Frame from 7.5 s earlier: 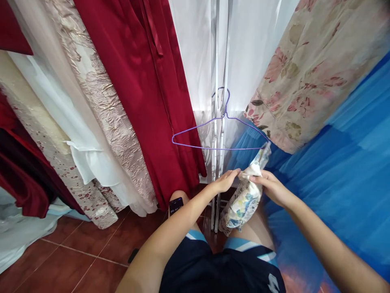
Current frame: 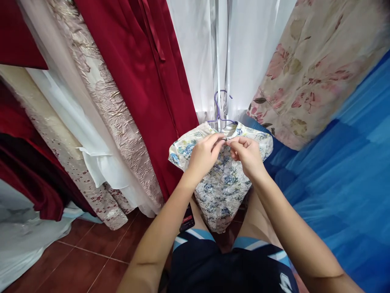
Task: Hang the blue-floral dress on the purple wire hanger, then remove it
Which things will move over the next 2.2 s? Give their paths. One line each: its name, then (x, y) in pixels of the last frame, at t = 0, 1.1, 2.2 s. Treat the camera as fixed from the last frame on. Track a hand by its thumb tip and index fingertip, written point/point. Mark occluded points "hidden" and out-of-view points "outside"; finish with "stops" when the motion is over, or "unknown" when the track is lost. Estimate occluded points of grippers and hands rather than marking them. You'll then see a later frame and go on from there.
blue-floral white dress: (221, 179) (233, 194) (228, 178)
left hand: (223, 144)/(226, 138) (211, 167)/(212, 169) (197, 167)/(193, 174)
right hand: (228, 142)/(230, 149) (234, 185)/(236, 188) (238, 128)/(236, 134)

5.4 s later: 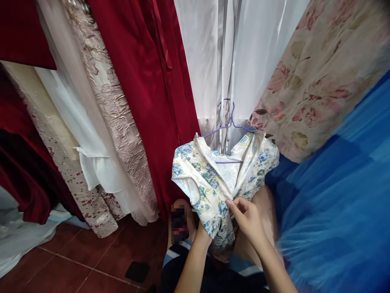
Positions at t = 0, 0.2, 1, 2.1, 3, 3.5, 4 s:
blue-floral white dress: (221, 189) (220, 186) (221, 180) (237, 173) (248, 176) (254, 195) (241, 209)
left hand: (206, 201)/(206, 193) (201, 203)/(203, 194) (217, 226)/(224, 220) (195, 125)/(197, 127) (223, 176)/(226, 180) (229, 199)/(245, 191) unknown
right hand: (229, 200)/(233, 212) (232, 205)/(229, 213) (238, 151)/(237, 158) (227, 159)/(229, 165) (222, 194)/(218, 177) (244, 201)/(242, 204) (263, 177)/(250, 175)

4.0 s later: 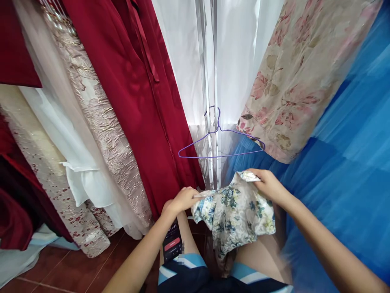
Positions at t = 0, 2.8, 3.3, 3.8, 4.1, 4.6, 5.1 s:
blue-floral white dress: (233, 213) (190, 206) (206, 203) (210, 193) (212, 189) (208, 185) (211, 191)
purple wire hanger: (221, 142) hidden hidden (208, 143) stops
right hand: (252, 180)/(240, 179) (229, 232)/(223, 232) (223, 219)/(225, 222) (222, 214)/(229, 223) (219, 217)/(224, 212) (217, 155)/(230, 155) (215, 156)/(225, 155)

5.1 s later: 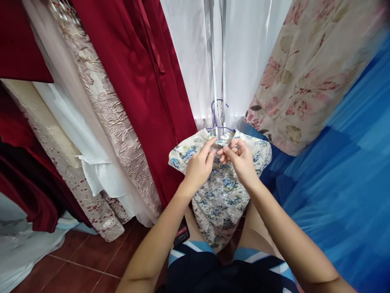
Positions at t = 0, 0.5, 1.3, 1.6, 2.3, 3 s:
blue-floral white dress: (219, 183) (220, 179) (223, 172) (234, 190) (252, 213) (229, 181)
left hand: (215, 155)/(218, 146) (212, 142)/(215, 140) (173, 147)/(173, 148) (204, 174)/(202, 175) (242, 210)/(244, 208) (186, 169)/(185, 174)
right hand: (224, 148)/(234, 147) (222, 154)/(230, 156) (226, 171)/(230, 168) (237, 181)/(238, 169) (256, 168)/(255, 173) (240, 140)/(240, 142)

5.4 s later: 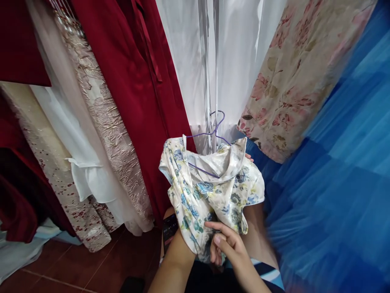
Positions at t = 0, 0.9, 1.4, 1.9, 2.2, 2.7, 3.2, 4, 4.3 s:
blue-floral white dress: (210, 194) (210, 188) (205, 190) (204, 193) (208, 185) (205, 183) (207, 181) (215, 178) (219, 181)
purple wire hanger: hidden (214, 151) (209, 152) (206, 152) stops
right hand: (215, 235)/(203, 225) (215, 209)/(216, 207) (215, 202)/(217, 205) (218, 211)/(221, 220) (209, 213)/(212, 221) (221, 154)/(222, 156) (225, 151)/(226, 156) (219, 173)/(220, 176) (218, 189)/(219, 192)

